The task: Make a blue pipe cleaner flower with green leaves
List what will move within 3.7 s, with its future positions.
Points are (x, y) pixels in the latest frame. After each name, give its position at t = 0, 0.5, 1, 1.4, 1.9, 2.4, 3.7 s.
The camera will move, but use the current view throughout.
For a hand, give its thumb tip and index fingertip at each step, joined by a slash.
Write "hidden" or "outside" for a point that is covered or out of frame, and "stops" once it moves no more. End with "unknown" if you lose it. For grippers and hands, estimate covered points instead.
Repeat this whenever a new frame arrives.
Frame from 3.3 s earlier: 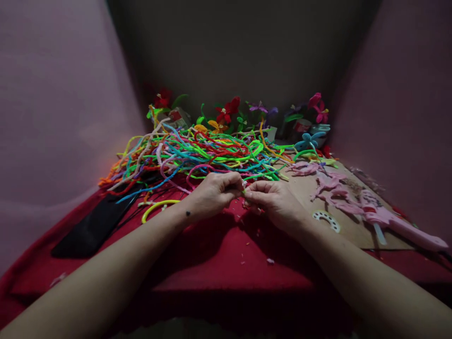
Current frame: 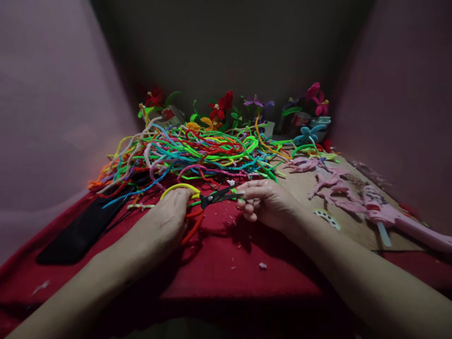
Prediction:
scissors with yellow and red handles: (200, 199) (200, 201) (204, 201) (195, 209) (194, 200) (195, 200) (193, 204)
right hand: (241, 196)/(239, 193) (241, 196)/(242, 192) (243, 195)/(246, 195) (242, 191)/(242, 188) (240, 189)/(243, 189) (240, 193)/(242, 190) (239, 185)/(240, 188)

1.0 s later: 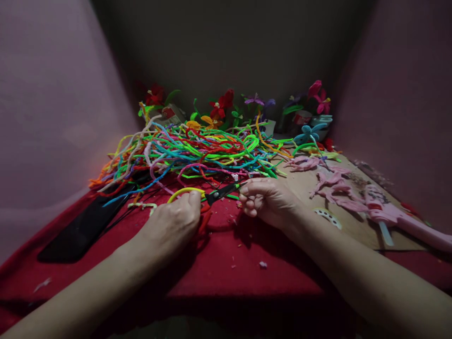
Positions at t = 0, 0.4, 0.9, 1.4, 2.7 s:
scissors with yellow and red handles: (204, 200) (195, 208) (195, 199) stops
left hand: (187, 209)/(191, 211) (183, 216)/(185, 216) (182, 210)/(186, 213) (184, 212)/(185, 213) (179, 213)/(185, 218)
right hand: (244, 193)/(246, 194) (242, 190)/(243, 187) (241, 187)/(244, 187) (240, 192)/(242, 189) (240, 184)/(240, 187)

